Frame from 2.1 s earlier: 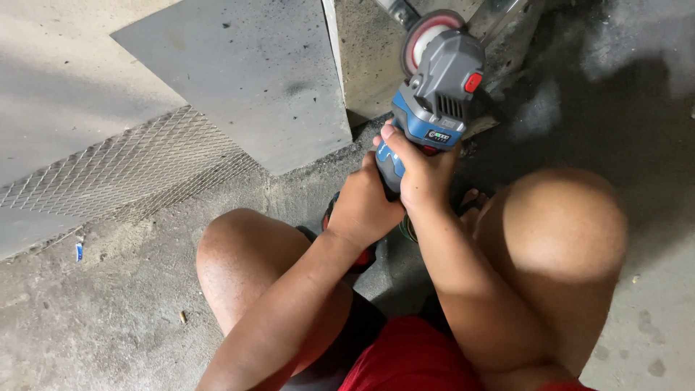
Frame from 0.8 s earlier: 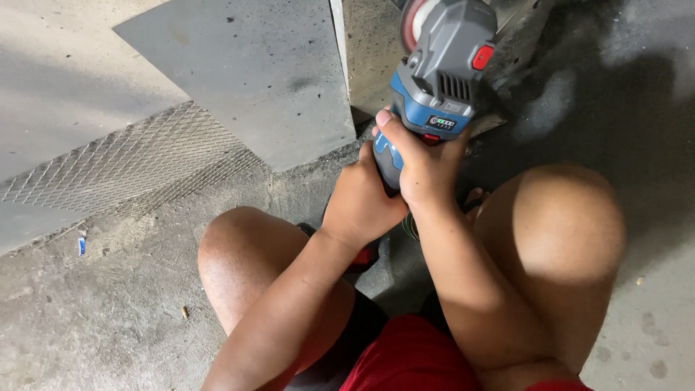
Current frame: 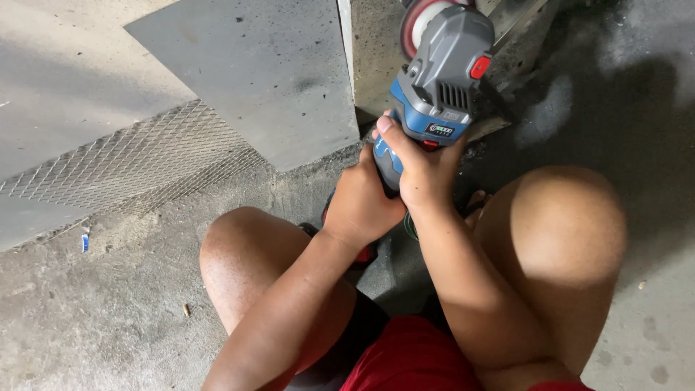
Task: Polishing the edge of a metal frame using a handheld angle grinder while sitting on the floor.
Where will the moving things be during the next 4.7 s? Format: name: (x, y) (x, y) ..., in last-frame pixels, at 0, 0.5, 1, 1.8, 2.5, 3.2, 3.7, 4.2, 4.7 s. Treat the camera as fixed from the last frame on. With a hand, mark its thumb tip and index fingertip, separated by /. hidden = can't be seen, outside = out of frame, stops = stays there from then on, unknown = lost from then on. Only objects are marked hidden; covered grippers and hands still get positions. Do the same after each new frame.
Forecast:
blue and gray angle grinder: (429, 115) (434, 123) (437, 125) (418, 110) (426, 119) (439, 129) (434, 122) (445, 121) (449, 124)
left hand: (403, 192)/(377, 151) (400, 193)/(380, 157) (401, 195)/(381, 159) (400, 187)/(374, 141) (407, 194)/(380, 151) (406, 197)/(386, 164) (413, 191)/(390, 155) (412, 192)/(390, 154) (410, 200)/(390, 160)
right hand: (372, 120)/(406, 99) (391, 121)/(423, 109) (395, 122)/(424, 117) (358, 117)/(392, 95) (371, 125)/(402, 108) (399, 127)/(432, 122) (387, 125)/(411, 113) (405, 122)/(432, 115) (408, 120)/(442, 115)

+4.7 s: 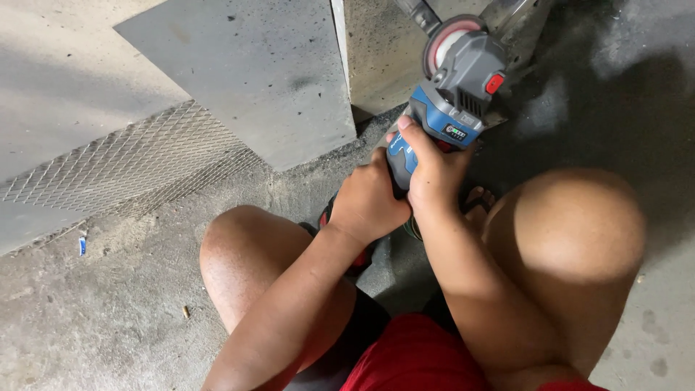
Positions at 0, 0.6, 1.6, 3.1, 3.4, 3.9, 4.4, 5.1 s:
blue and gray angle grinder: (443, 119) (444, 119) (440, 109) (410, 105) (411, 108) (417, 112) (408, 112) (416, 111)
left hand: (405, 196)/(384, 157) (405, 195)/(384, 154) (406, 195)/(384, 149) (396, 188)/(365, 135) (398, 190)/(369, 144) stops
right hand: (402, 115)/(436, 110) (393, 121)/(435, 109) (385, 116)/(434, 101) (346, 112)/(376, 96) (351, 124)/(382, 94) (361, 117)/(396, 99) (346, 121)/(373, 105) (363, 113)/(402, 92)

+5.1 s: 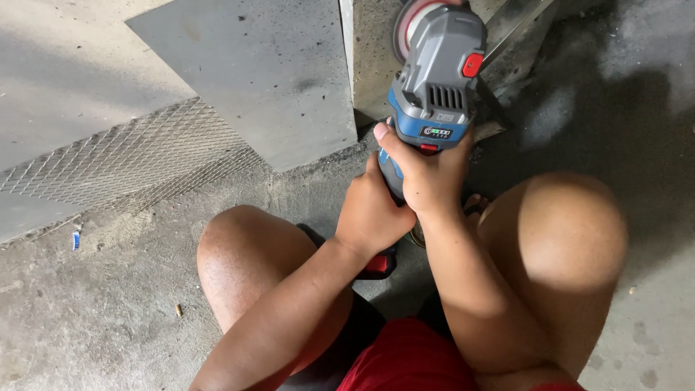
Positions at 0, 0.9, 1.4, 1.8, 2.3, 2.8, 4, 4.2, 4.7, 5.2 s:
blue and gray angle grinder: (428, 118) (432, 112) (425, 112) (438, 119) (426, 106) (419, 116) (459, 127) (461, 128) (456, 131) (450, 128)
left hand: (414, 198)/(382, 153) (408, 197)/(378, 150) (406, 191)/(375, 144) (406, 200)/(382, 154) (399, 192)/(375, 144) (396, 197)/(369, 150) (413, 200)/(401, 155) (420, 197)/(401, 161) (423, 197)/(403, 158) (428, 205)/(401, 166)
right hand: (378, 119)/(416, 100) (374, 113)/(415, 96) (368, 116)/(392, 102) (380, 122)/(424, 105) (364, 107)/(404, 88) (356, 121)/(391, 97) (424, 127)/(452, 123) (426, 126)/(459, 121) (422, 126)/(461, 125) (411, 132)/(454, 127)

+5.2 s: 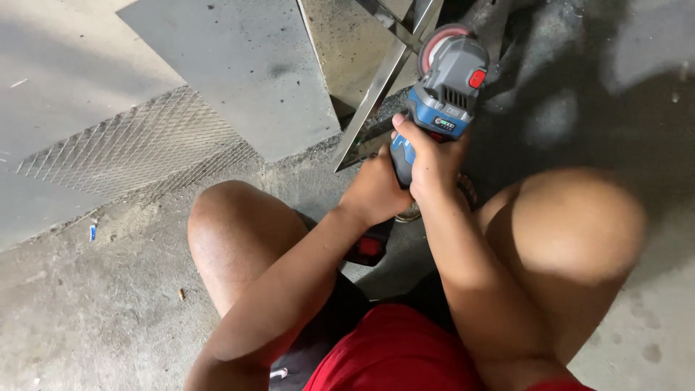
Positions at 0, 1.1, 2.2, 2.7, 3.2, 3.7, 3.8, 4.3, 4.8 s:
blue and gray angle grinder: (437, 112) (428, 115) (425, 114) (422, 113) (423, 116) (424, 114) (425, 116) (422, 116) (424, 123)
left hand: (418, 188)/(392, 152) (413, 177)/(397, 157) (412, 175)/(397, 156) (414, 171)/(398, 153) (414, 173)/(397, 154) (413, 175)/(396, 154) stops
right hand: (398, 115)/(439, 110) (393, 113)/(418, 108) (385, 113)/(412, 102) (379, 111)/(412, 97) (381, 114)/(406, 105) (382, 116)/(409, 102) (383, 114)/(410, 103) (381, 116)/(407, 103) (389, 119)/(416, 110)

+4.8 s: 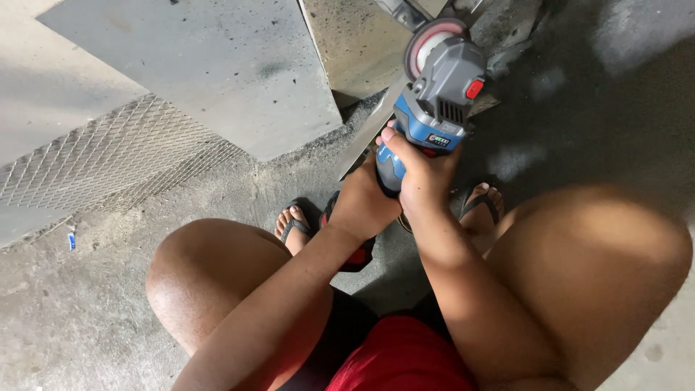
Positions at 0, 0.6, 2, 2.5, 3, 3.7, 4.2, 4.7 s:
blue and gray angle grinder: (428, 127) (424, 126) (413, 131) (425, 125) (426, 125) (428, 123) stops
right hand: (382, 127)/(418, 112) (374, 128)/(414, 108) (363, 131)/(403, 120) (379, 127)/(415, 112) (382, 129)/(417, 114) (383, 124)/(416, 110) (379, 126)/(422, 105) (382, 123)/(421, 103)

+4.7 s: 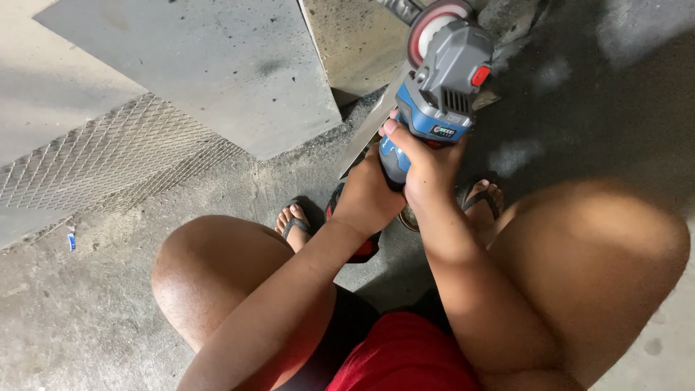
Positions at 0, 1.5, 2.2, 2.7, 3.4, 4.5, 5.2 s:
blue and gray angle grinder: (433, 117) (439, 111) (433, 115) (423, 113) (419, 118) (426, 120) (427, 117)
right hand: (382, 118)/(422, 99) (393, 114)/(428, 101) (383, 120)/(423, 104) (370, 119)/(409, 97) (367, 117)/(413, 100) (386, 124)/(419, 113) (383, 121)/(421, 109)

